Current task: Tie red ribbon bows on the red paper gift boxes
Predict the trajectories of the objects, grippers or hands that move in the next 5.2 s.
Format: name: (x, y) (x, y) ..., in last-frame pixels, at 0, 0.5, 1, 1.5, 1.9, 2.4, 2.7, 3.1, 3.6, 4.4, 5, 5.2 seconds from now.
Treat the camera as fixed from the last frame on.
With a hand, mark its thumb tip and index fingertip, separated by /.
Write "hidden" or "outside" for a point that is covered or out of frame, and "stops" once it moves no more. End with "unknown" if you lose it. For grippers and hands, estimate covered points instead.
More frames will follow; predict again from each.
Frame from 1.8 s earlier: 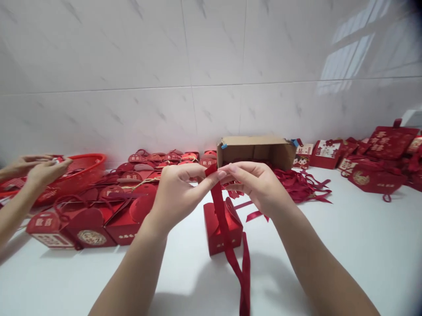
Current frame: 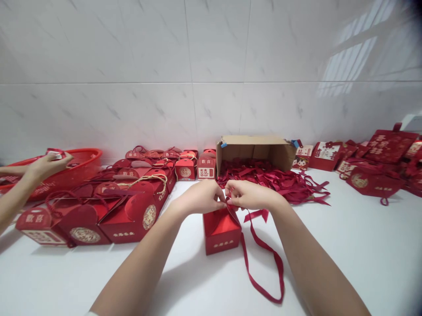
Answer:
red satin ribbon: (254, 263) (250, 242) (266, 178) (241, 220) (240, 220) (241, 222) (239, 221) (228, 205) (230, 208) (230, 213) (223, 206) (223, 206)
left hand: (224, 204)/(224, 208) (221, 184)/(221, 190) (221, 217)/(210, 215) (207, 200)/(209, 198) (206, 202)/(209, 201) (207, 202)/(212, 202) (206, 200)/(211, 204) (199, 167)/(197, 170) (213, 200)/(213, 191) (215, 219)/(212, 204) (192, 198)/(193, 199) (188, 196)/(190, 199)
right hand: (232, 202)/(230, 198) (228, 195)/(221, 196) (314, 139)/(310, 135) (222, 192)/(226, 198) (218, 200)/(225, 206) (217, 197)/(211, 206) (217, 198)/(219, 206) (233, 190)/(228, 188) (245, 216)/(242, 211) (247, 216)/(240, 210) (242, 203)/(264, 203) (243, 201)/(266, 206)

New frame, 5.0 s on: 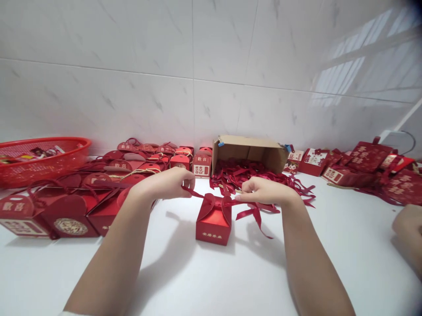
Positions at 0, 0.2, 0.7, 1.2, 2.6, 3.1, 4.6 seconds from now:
red satin ribbon: (218, 202) (218, 202) (218, 202) (217, 201) (215, 202) (215, 205) (217, 211)
left hand: (188, 193)/(189, 194) (185, 191)/(186, 194) (187, 171)/(194, 174) (190, 164)/(201, 164) (181, 153)/(178, 151) (192, 151)/(189, 142) (203, 149)/(200, 153)
right hand: (237, 200)/(258, 201) (238, 198)/(260, 203) (240, 189)/(262, 190) (243, 175)/(244, 170) (257, 153)/(260, 152) (261, 151)/(263, 150) (257, 155)/(256, 153)

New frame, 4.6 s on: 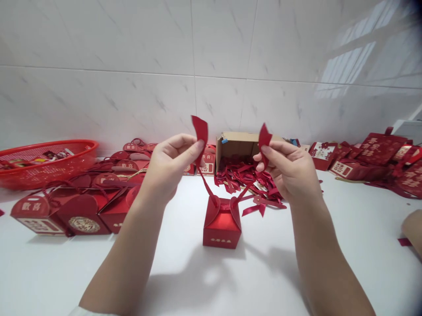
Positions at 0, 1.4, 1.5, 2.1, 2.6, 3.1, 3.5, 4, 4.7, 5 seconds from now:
red paper gift box: (222, 225) (222, 225) (222, 225) (222, 225) (222, 225) (222, 225) (221, 226) (223, 229) (225, 229) (222, 238)
red satin ribbon: (224, 206) (226, 177) (226, 179) (227, 185) (230, 186) (224, 206) (223, 208) (224, 212) (228, 217) (228, 223)
left hand: (208, 144)/(204, 148) (209, 178)/(228, 168) (208, 188)/(227, 173) (219, 164)/(234, 185) (209, 176)/(210, 172) (174, 216)/(165, 219) (220, 211)/(215, 198) (219, 214)/(196, 216) (216, 211)/(197, 213) (214, 215)/(197, 215)
right hand: (264, 149)/(262, 147) (249, 171)/(236, 164) (250, 175)/(237, 169) (248, 182)/(232, 179) (267, 179)/(259, 171) (287, 206)/(287, 196) (230, 209)/(240, 211) (230, 211)/(245, 217) (244, 220)/(254, 228) (255, 229)/(254, 237)

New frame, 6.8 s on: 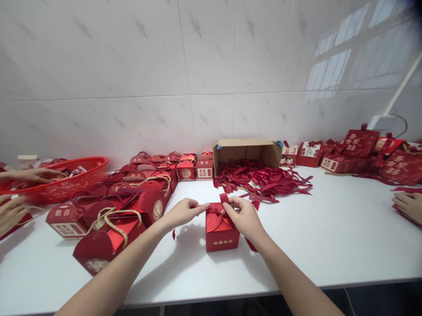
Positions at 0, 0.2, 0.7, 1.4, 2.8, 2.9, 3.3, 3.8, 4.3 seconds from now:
red paper gift box: (222, 229) (222, 229) (222, 229) (222, 229) (221, 236) stops
red satin ribbon: (221, 208) (217, 207) (216, 208) (217, 210) (222, 217) stops
left hand: (211, 207)/(196, 216) (209, 196)/(198, 211) (221, 193)/(222, 191) (216, 211)/(215, 212) (218, 212)/(219, 212) (217, 212)/(219, 214) (218, 214)/(221, 217) (212, 209)/(215, 213) (220, 209)/(218, 220)
right hand: (224, 204)/(222, 208) (222, 207)/(219, 209) (217, 206)/(221, 220) (221, 207)/(223, 203) (228, 212)/(224, 213) (232, 215)/(229, 211) (226, 209)/(226, 205) (234, 227)/(216, 226) (237, 227)/(216, 228)

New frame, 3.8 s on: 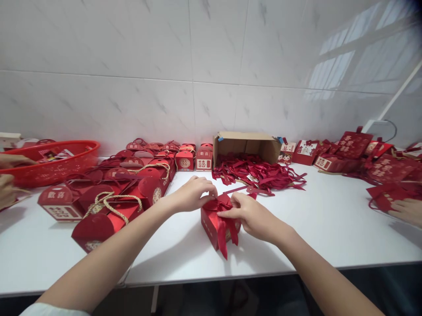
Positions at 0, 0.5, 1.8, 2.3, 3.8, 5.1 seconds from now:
left hand: (213, 198)/(216, 201) (223, 198)/(220, 208) (228, 204)/(215, 205) (227, 208)/(217, 201) (225, 210)/(210, 204) (213, 191)/(221, 189)
right hand: (235, 215)/(217, 214) (237, 215)/(217, 216) (244, 196)/(254, 201) (235, 199)/(245, 207) (239, 208)/(249, 216) (286, 224)/(296, 217)

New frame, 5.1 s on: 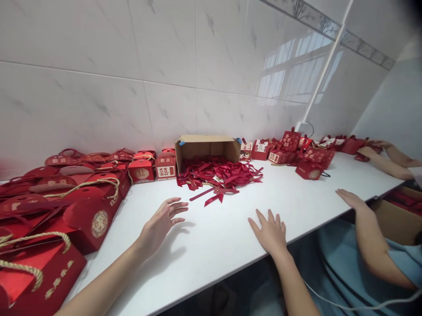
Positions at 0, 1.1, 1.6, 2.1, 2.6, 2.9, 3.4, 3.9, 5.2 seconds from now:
red gift box with gold rope handle: (33, 281) (33, 281) (149, 256) (195, 210) (194, 209) stops
red satin ribbon: hidden hidden hidden (234, 178) (248, 144) (218, 165) (224, 186) (223, 188) (212, 191)
right hand: (250, 219)/(257, 210) (253, 222)/(258, 212) (252, 222)/(258, 212) (237, 181)/(232, 176) (252, 134)/(247, 138) (222, 165)/(225, 169) (214, 187)/(219, 188) (215, 188)/(218, 190) (204, 189)/(208, 192)

